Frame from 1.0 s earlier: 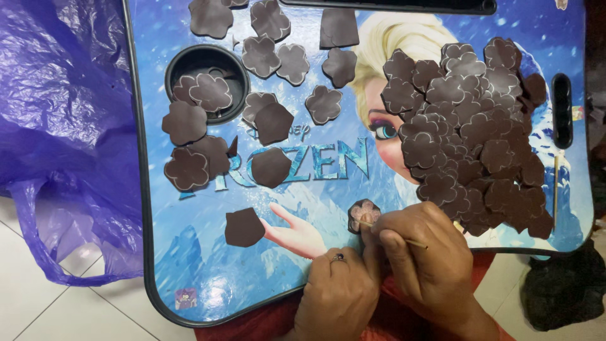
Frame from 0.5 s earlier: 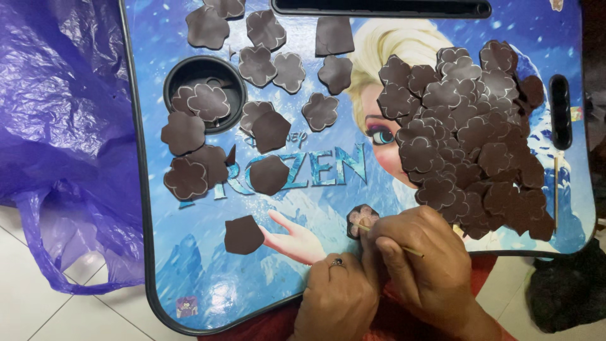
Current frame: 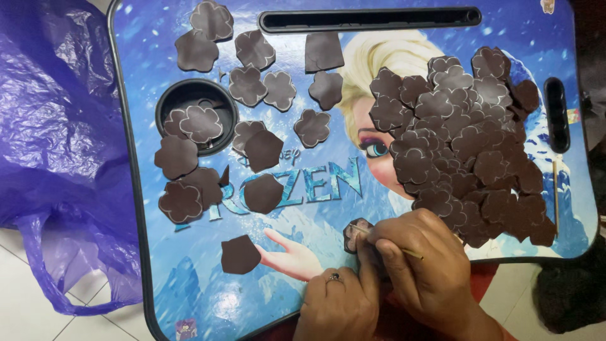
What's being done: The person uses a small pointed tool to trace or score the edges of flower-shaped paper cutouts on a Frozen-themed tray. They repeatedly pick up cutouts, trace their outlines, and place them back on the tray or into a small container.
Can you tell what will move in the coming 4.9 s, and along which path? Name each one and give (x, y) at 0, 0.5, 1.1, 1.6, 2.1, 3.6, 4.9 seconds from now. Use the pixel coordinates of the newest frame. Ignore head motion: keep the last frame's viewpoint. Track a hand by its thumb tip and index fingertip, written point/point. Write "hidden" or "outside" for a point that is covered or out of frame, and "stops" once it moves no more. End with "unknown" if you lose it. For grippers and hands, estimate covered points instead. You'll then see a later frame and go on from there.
thin wooden pointed tool: (388, 242) (389, 226) (396, 227) (395, 228) (404, 227) (421, 253) (413, 272)
left hand: (357, 268)/(355, 235) (354, 251)/(355, 229) (367, 245)/(356, 226) (374, 250)/(356, 228) (387, 259)/(357, 229) (391, 279)/(362, 238) (351, 267)/(362, 238)
right hand: (379, 237)/(378, 234) (382, 225)/(381, 219) (385, 221)/(386, 216) (384, 223)/(385, 221) (390, 220)/(392, 216) (409, 248)/(412, 245) (400, 268)/(404, 265)

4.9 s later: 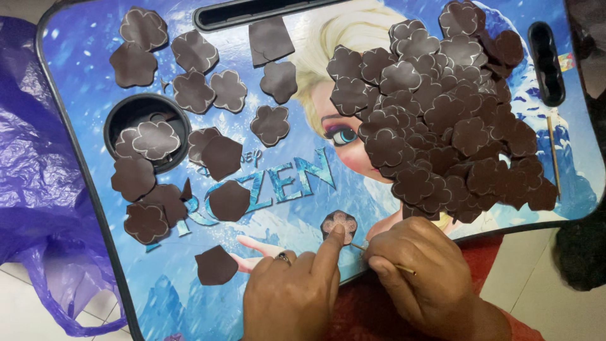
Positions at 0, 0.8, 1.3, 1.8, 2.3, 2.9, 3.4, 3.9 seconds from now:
thin wooden pointed tool: (383, 259) (382, 260) (373, 258) (373, 258) (435, 242) (420, 233) (358, 211) (383, 234)
pinkish flower-shaped template: (339, 227) (338, 228) (337, 227) (337, 227) (342, 227) (315, 236) (288, 244) (309, 244)
dark brown cutout piece: (338, 226) (337, 226) (337, 226) (336, 226) (341, 226) (325, 210) (322, 209) (352, 232)
left hand: (329, 258)/(335, 227) (325, 250)/(330, 233) (325, 249)/(328, 234) (325, 248)/(329, 234) (329, 258)/(342, 234) (314, 246)/(300, 239) (286, 253)/(270, 245) (303, 251)/(294, 233)
right hand: (370, 256)/(373, 253) (372, 256)/(371, 253) (357, 253)/(361, 248) (358, 253)/(360, 249) (438, 237)/(420, 232) (407, 232)/(396, 214) (326, 225)/(342, 187) (369, 239)/(371, 222)

